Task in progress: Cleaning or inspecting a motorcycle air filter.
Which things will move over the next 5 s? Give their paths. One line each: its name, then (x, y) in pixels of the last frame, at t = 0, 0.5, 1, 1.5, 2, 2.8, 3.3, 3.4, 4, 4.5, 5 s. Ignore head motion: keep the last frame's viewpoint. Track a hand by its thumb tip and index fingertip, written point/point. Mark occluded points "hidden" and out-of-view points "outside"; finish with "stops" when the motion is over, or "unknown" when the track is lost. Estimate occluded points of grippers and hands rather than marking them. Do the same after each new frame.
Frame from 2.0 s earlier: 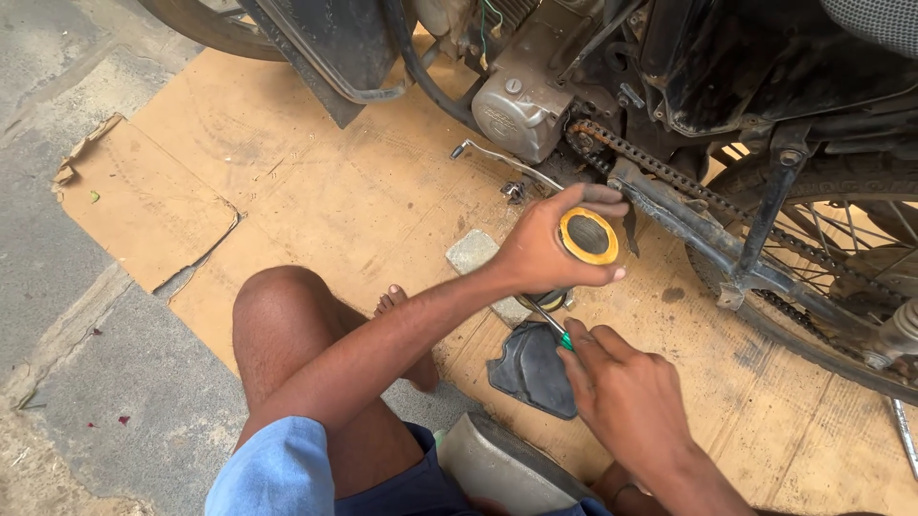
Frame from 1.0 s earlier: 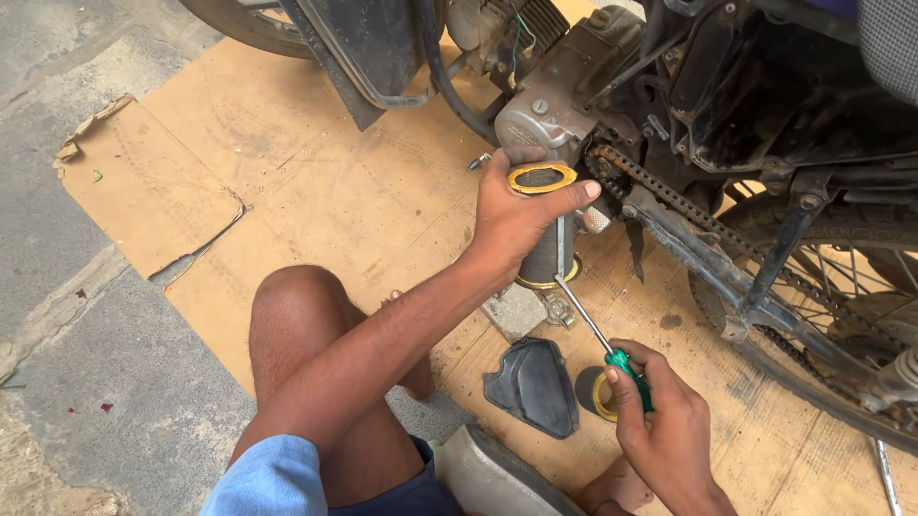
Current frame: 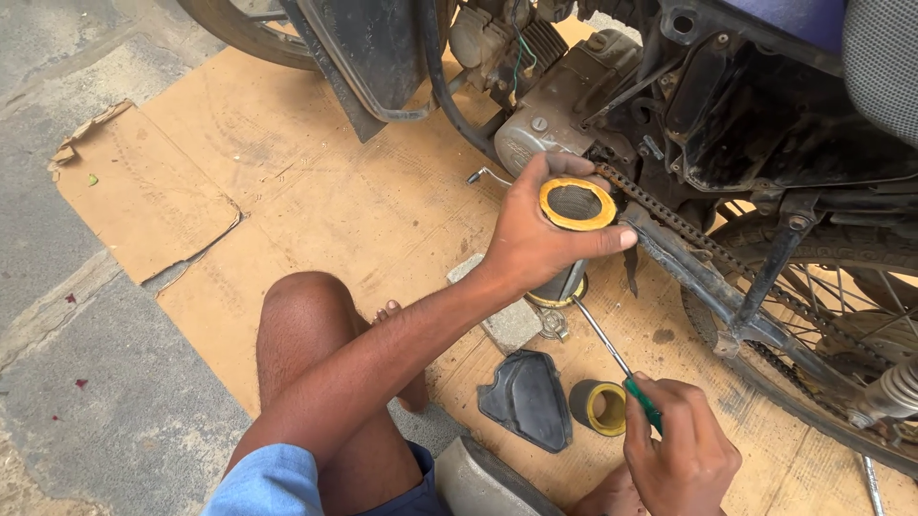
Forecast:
metal mesh air filter cylinder with yellow rim: (568, 241) (608, 294) (617, 412) (608, 396) (591, 314) (567, 308) (578, 304) (581, 303) (599, 333) (592, 336) (587, 353)
green-handled screwdriver: (628, 378) (715, 363) (800, 380) (733, 395) (715, 405) (672, 419) (699, 419) (702, 426) (659, 426) (660, 401) (660, 408)
left hand: (626, 237)/(588, 172) (582, 334)/(641, 366) (593, 456)/(600, 472) (599, 466)/(639, 473) (622, 363)/(647, 274) (617, 351)/(680, 335) (597, 347)/(640, 308) (591, 358)/(639, 308) (587, 403)/(649, 320) (595, 385)/(634, 321) (593, 412)/(644, 343)
right hand: (629, 392)/(645, 383) (704, 377)/(732, 360) (765, 397)/(781, 377) (724, 420)/(737, 387) (717, 429)/(733, 392) (677, 443)/(705, 422) (705, 444)/(738, 427) (705, 448)/(740, 432) (655, 469)/(683, 430) (658, 431)/(678, 402) (659, 429)/(683, 405)

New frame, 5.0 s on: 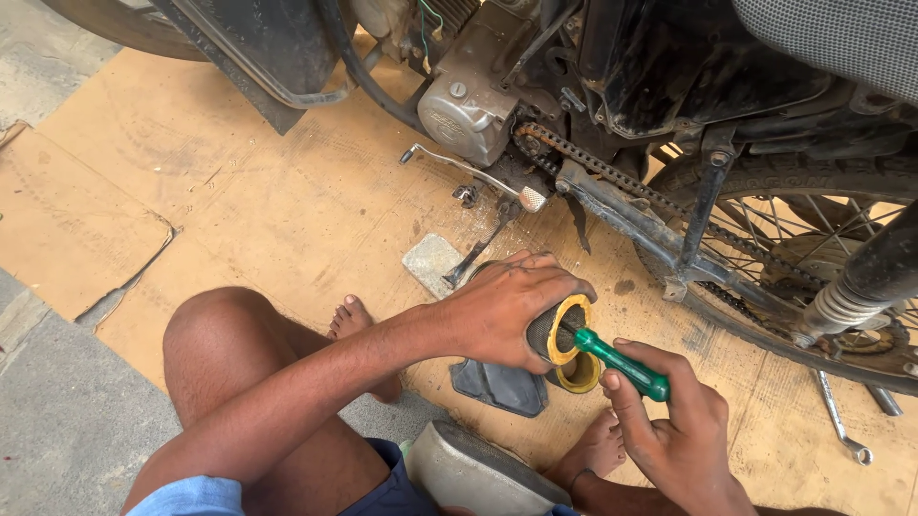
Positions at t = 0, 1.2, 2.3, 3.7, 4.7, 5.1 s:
metal mesh air filter cylinder with yellow rim: (534, 312) (530, 319) (501, 271) (494, 273) (501, 294) (495, 305)
green-handled screwdriver: (610, 355) (621, 373) (620, 352) (580, 371) (601, 356) (570, 379)
left hand: (547, 371)/(587, 293) (556, 376)/(593, 294) (550, 309)/(587, 288) (541, 306)/(564, 283) (543, 320)/(563, 292) (529, 331)/(558, 302)
right hand: (611, 376)/(631, 348) (646, 385)/(647, 356) (615, 382)/(633, 360) (589, 400)/(593, 373) (597, 366)/(612, 355) (569, 388)/(579, 368)

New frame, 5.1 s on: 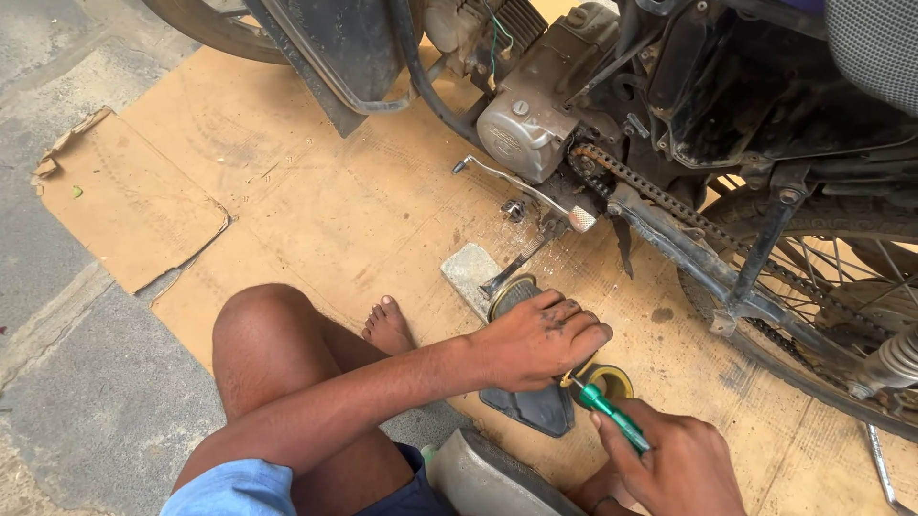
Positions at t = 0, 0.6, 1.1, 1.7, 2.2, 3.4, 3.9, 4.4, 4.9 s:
metal mesh air filter cylinder with yellow rim: (534, 327) (546, 326) (543, 317) (536, 312) (543, 313) (554, 336) (551, 344) (553, 337) (551, 322)
green-handled screwdriver: (604, 409) (620, 396) (634, 397) (632, 384) (658, 376) (604, 393) (680, 340) (610, 394) (753, 396)
left hand: (566, 357)/(599, 331) (570, 366)/(613, 340) (583, 356)/(612, 333) (581, 354)/(610, 327) (573, 351)/(612, 309) (555, 239)/(597, 273) (544, 235)/(599, 289) (536, 225)/(599, 276) (540, 218)/(585, 279)
right hand: (604, 418)/(613, 398) (616, 412)/(627, 392) (618, 411)/(626, 399) (645, 396)/(643, 387) (672, 394)/(675, 369) (639, 430)/(632, 385) (702, 393)/(707, 354) (663, 395)/(651, 363) (702, 403)/(705, 381)

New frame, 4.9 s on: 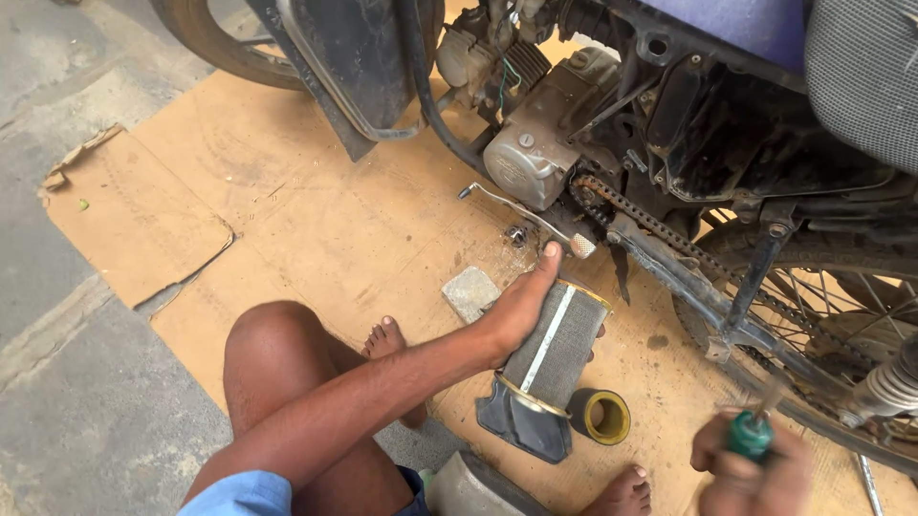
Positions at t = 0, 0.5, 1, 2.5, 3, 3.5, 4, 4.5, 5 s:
metal mesh air filter cylinder with yellow rim: (555, 348) (551, 346) (555, 353) (547, 337) (551, 301) (528, 308) (525, 306) (547, 296) (560, 279)
green-handled screwdriver: (750, 430) (698, 399) (676, 395) (620, 414) (666, 414) (612, 394) (599, 383) (620, 364) (627, 344)
left hand: (549, 248)/(589, 308) (549, 259)/(569, 309) (545, 260)/(571, 302) (557, 253)/(595, 287) (558, 356)/(600, 266) (545, 333)/(575, 311) (536, 347)/(569, 298) (568, 327)/(583, 278) (584, 306)/(582, 246)
right hand: (700, 435)/(703, 414) (648, 411)/(656, 393) (642, 404)/(653, 395) (627, 435)/(645, 425) (673, 433)/(689, 397) (613, 415)/(615, 369) (600, 405)/(605, 367) (620, 387)/(627, 352) (631, 368)/(647, 335)

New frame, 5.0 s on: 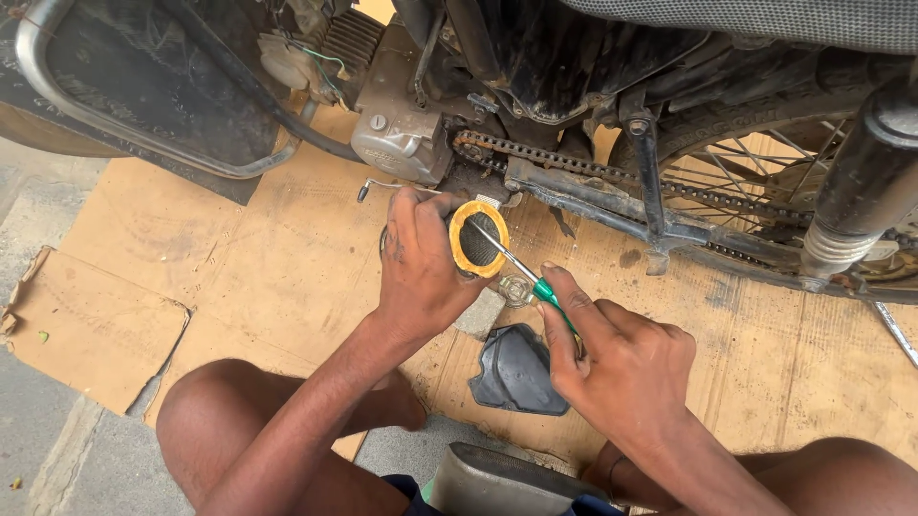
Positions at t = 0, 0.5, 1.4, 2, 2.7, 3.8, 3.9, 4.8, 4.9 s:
metal mesh air filter cylinder with yellow rim: (453, 244) (453, 267) (444, 283) (497, 320) (505, 291) (637, 371) (621, 370) (486, 235) (470, 217)
green-handled screwdriver: (538, 285) (554, 312) (566, 336) (607, 312) (648, 287) (803, 300) (801, 312) (665, 277) (689, 283)
left hand: (494, 259)/(456, 203) (492, 289)/(473, 236) (481, 301)/(500, 274) (543, 344)/(552, 336) (506, 326)/(493, 244) (555, 401)/(593, 379) (529, 392)/(572, 378) (453, 259)/(444, 190) (429, 231)/(432, 176)
right hand: (550, 308)/(554, 269) (565, 335)/(565, 297) (559, 355)/(556, 322) (553, 376)/(556, 386) (638, 322)/(634, 348) (742, 338)/(723, 349) (741, 346)/(721, 351) (657, 329)/(639, 317) (670, 326)/(660, 302)

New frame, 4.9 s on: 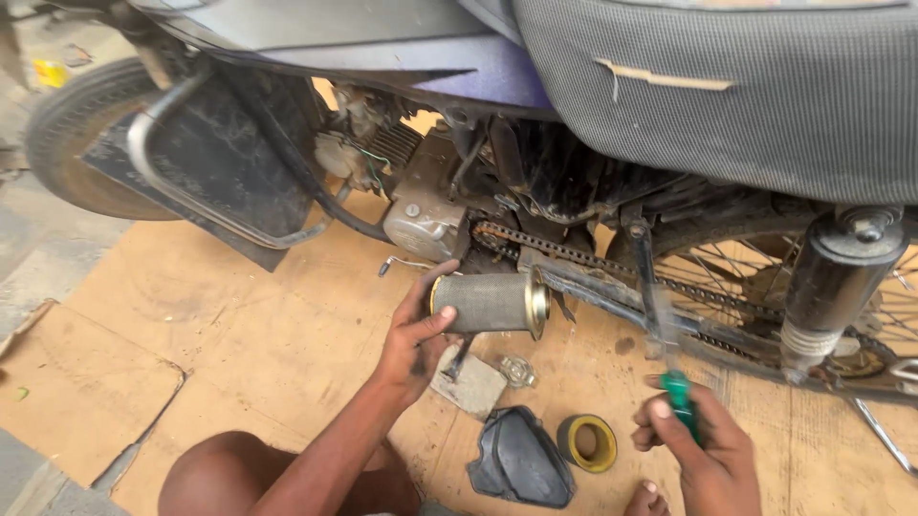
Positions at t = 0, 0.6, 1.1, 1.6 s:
metal mesh air filter cylinder with yellow rim: (488, 304) (508, 302) (485, 371) (507, 388)
green-handled screwdriver: (671, 373) (605, 393) (635, 379) (628, 410)
left hand: (455, 314)/(456, 267) (487, 320)/(465, 285) (486, 383)/(458, 348) (516, 411)/(483, 371)
right hand: (656, 410)/(647, 388) (611, 421)/(616, 419) (638, 409)/(653, 405) (635, 434)/(655, 433)

